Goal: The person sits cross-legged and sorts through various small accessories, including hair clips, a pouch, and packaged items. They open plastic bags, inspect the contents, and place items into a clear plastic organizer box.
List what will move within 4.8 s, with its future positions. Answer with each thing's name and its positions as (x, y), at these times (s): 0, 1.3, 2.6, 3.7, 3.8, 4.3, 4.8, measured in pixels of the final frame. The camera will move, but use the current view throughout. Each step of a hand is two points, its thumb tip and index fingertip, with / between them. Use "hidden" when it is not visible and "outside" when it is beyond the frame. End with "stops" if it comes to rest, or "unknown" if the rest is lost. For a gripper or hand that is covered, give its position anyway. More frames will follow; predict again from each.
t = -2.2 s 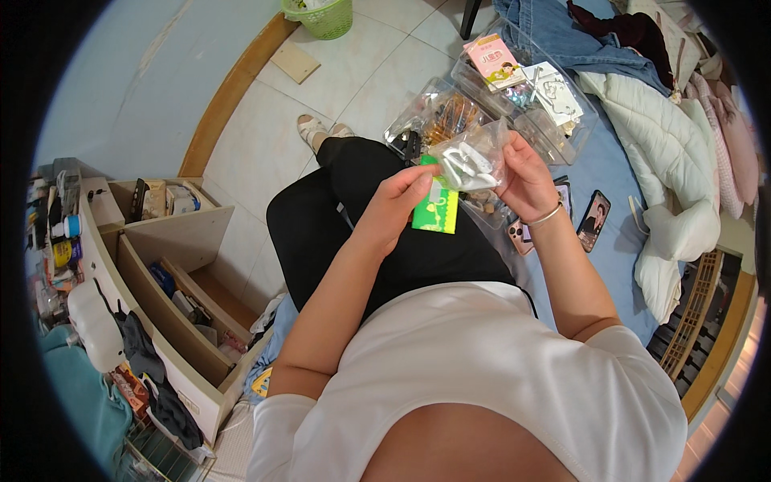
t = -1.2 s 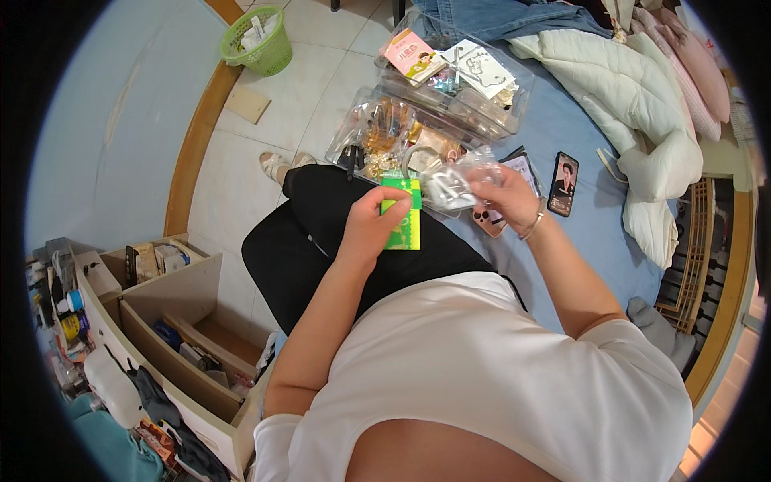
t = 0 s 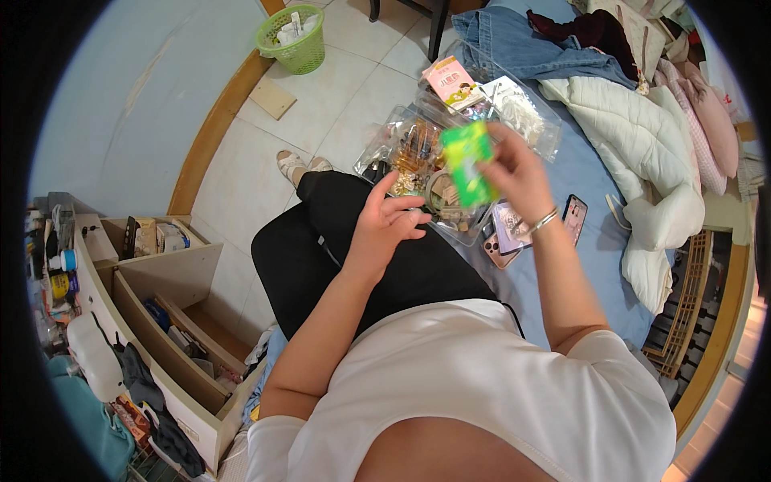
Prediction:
green and yellow packet: (469, 164) (496, 91) stops
bag of amber hair clips: (416, 145) (414, 176) (388, 187) (386, 222) (379, 232) (375, 245) (378, 243)
left hand: (416, 213)/(399, 178) (384, 192)/(400, 186) (353, 196)/(375, 186) (358, 220)/(368, 204) (367, 228)/(363, 209) (362, 238)/(363, 218) (367, 237)/(366, 216)
right hand: (477, 166)/(484, 130) (440, 180)/(446, 169) (421, 202)/(424, 185) (411, 233)/(416, 228) (403, 245)/(408, 240) (451, 189)/(448, 167) (418, 164)/(418, 159)

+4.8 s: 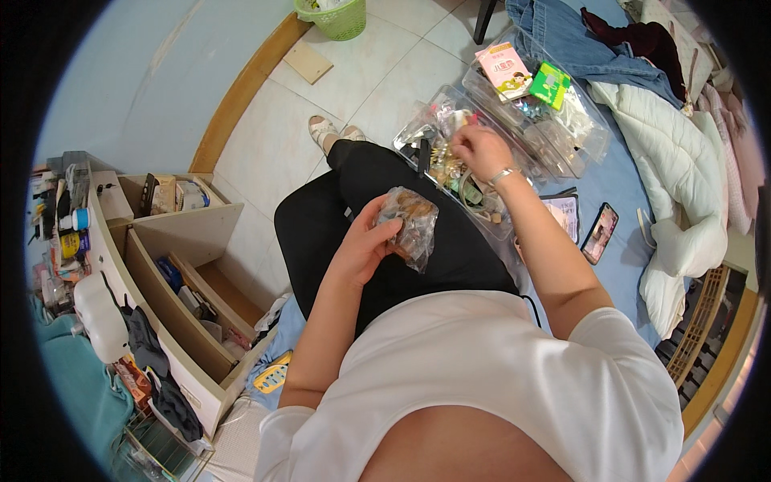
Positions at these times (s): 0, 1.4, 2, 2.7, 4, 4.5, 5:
bag of amber hair clips: (408, 225) hidden (443, 145) stops
gold flower and pearl hair ornament: (447, 165) (498, 163) (414, 164) (403, 175) (417, 194) (416, 193) (409, 191)
left hand: (399, 220)/(399, 196) (477, 180)/(492, 144) (393, 158)/(413, 155) (385, 172)/(399, 168) (351, 157)/(363, 169) (366, 160)/(396, 170) (358, 160)/(381, 159)
right hand: (457, 148)/(458, 143) (509, 140)/(498, 144) (512, 146)/(507, 145) (492, 195)/(492, 182) (503, 175)/(484, 160) (468, 173)/(459, 175) (466, 177)/(451, 174)

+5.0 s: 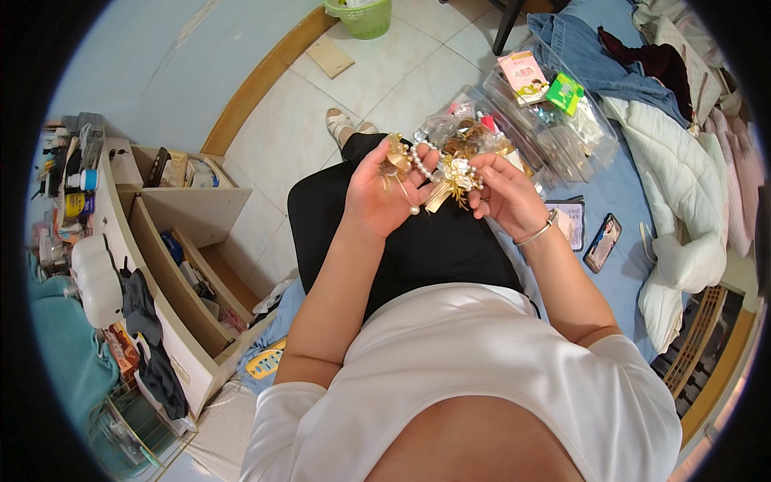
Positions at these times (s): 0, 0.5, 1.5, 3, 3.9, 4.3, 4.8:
gold flower and pearl hair ornament: (434, 171) (446, 176) (440, 170) (447, 161) (451, 176) (449, 182) (445, 182)
left hand: (384, 142)/(407, 142) (425, 154)/(451, 158) (407, 146)/(441, 148) (437, 179)/(432, 148) (425, 164)/(425, 139) (430, 173)/(436, 150) (431, 178)/(427, 150)
right hand: (485, 168)/(471, 166) (462, 160)/(443, 153) (451, 177)/(457, 168) (459, 168)/(461, 147) (473, 175)/(474, 175) (470, 181)/(471, 181) (473, 167)/(471, 159)

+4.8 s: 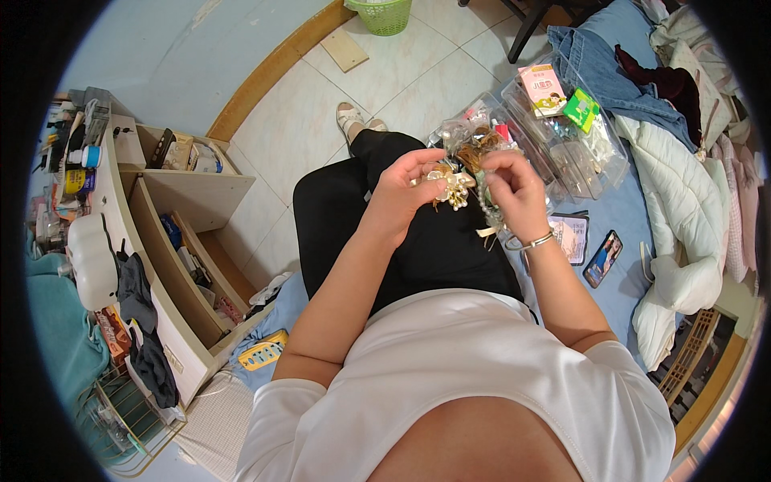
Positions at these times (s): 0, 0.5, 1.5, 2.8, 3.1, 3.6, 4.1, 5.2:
bag of amber hair clips: (477, 146) (477, 146) (526, 145) (413, 222) (408, 217) (489, 165) (539, 190) (539, 190)
gold flower and pearl hair ornament: (458, 188) (452, 202) (425, 202) (412, 189) (408, 182) hidden hidden hidden
clear bag with yellow label: hidden hidden (480, 118) hidden (481, 132) (550, 139) (530, 119) (431, 139)
left hand: (444, 183)/(442, 154) (425, 169)/(456, 176) (402, 170)/(434, 172) (372, 189)/(423, 184) (368, 184)/(416, 177) (476, 128)/(487, 133) (487, 142)/(481, 117) (411, 126)/(411, 130)
right hand: (487, 175)/(486, 167) (444, 170)/(445, 148) (543, 151)/(536, 128) (465, 143)/(465, 123) (488, 140)/(498, 138) (555, 152)/(561, 149) (539, 142)/(533, 132) (445, 145)/(451, 140)

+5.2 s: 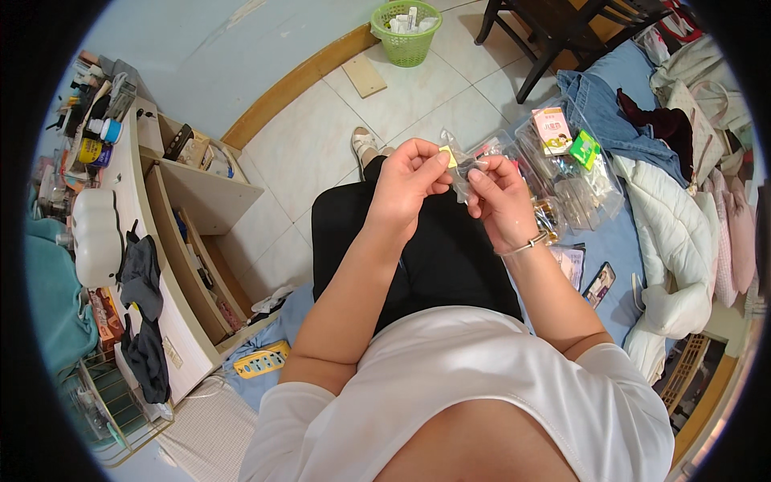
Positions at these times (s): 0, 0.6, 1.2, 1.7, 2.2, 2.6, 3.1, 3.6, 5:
clear bag with yellow label: (458, 166) (464, 171) (468, 187) (460, 183) (452, 188) (452, 188) (454, 186) (457, 193) (442, 217)
left hand: (444, 153)/(442, 156) (451, 154)/(444, 139) (455, 165)/(458, 149) (455, 162)/(454, 153) (446, 153)/(445, 159) (429, 139)/(443, 157) (435, 144)/(448, 161) (450, 168)/(452, 166) (435, 191)/(433, 194)
right hand: (471, 172)/(475, 169) (486, 165)/(479, 175) (498, 162)/(492, 172) (486, 167)/(484, 173) (464, 190)/(464, 187) (466, 192)/(470, 189) (469, 190)/(478, 194) (468, 201)/(471, 194) (513, 204)/(510, 195)

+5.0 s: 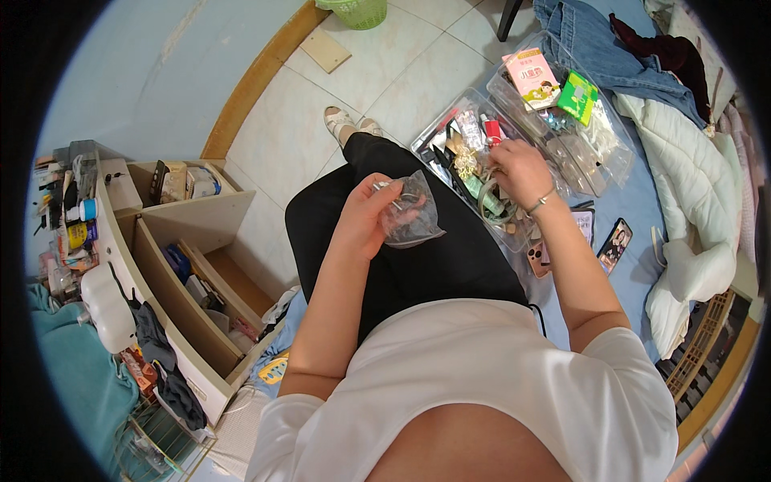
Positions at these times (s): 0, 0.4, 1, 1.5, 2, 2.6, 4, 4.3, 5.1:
clear bag with yellow label: (411, 211) (405, 217) (398, 212) (422, 205) (434, 201) (425, 203) (413, 205) stops
small round black item: hidden hidden (432, 157) (484, 140) (462, 159) (456, 162) hidden hidden hidden
left hand: (397, 183)/(395, 186) (394, 190)/(390, 190) (378, 185)/(380, 184) (405, 177)/(411, 175) (418, 178)/(425, 171) (406, 182)/(414, 172) (391, 184)/(398, 176) stops
right hand: (500, 171)/(494, 163) (463, 160)/(459, 147) (450, 158)/(448, 146) (490, 136)/(489, 137) (469, 158)/(469, 157) (465, 166)/(466, 164) (461, 168)/(461, 165) (457, 137)/(447, 127) (492, 166)/(497, 159)

